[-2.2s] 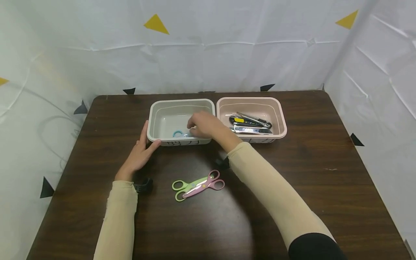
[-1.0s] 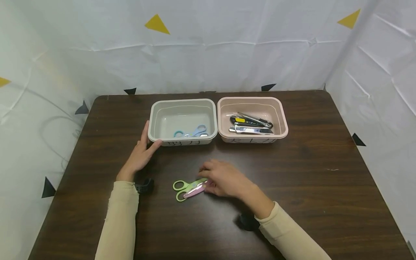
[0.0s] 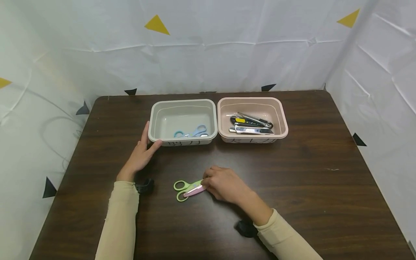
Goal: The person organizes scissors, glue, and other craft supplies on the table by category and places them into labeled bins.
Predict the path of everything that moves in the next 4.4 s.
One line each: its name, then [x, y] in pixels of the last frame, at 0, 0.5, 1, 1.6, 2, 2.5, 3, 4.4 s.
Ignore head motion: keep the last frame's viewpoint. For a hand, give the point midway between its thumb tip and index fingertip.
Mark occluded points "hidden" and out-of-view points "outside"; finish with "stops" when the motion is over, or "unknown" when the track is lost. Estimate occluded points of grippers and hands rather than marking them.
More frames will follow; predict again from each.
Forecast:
pink scissors: [204, 187] [203, 187] [194, 178] [189, 141] [186, 128] [188, 129] stops
right hand: [206, 184] [205, 183] [198, 174] [193, 140] [191, 128] [194, 130] [195, 130] [191, 126]

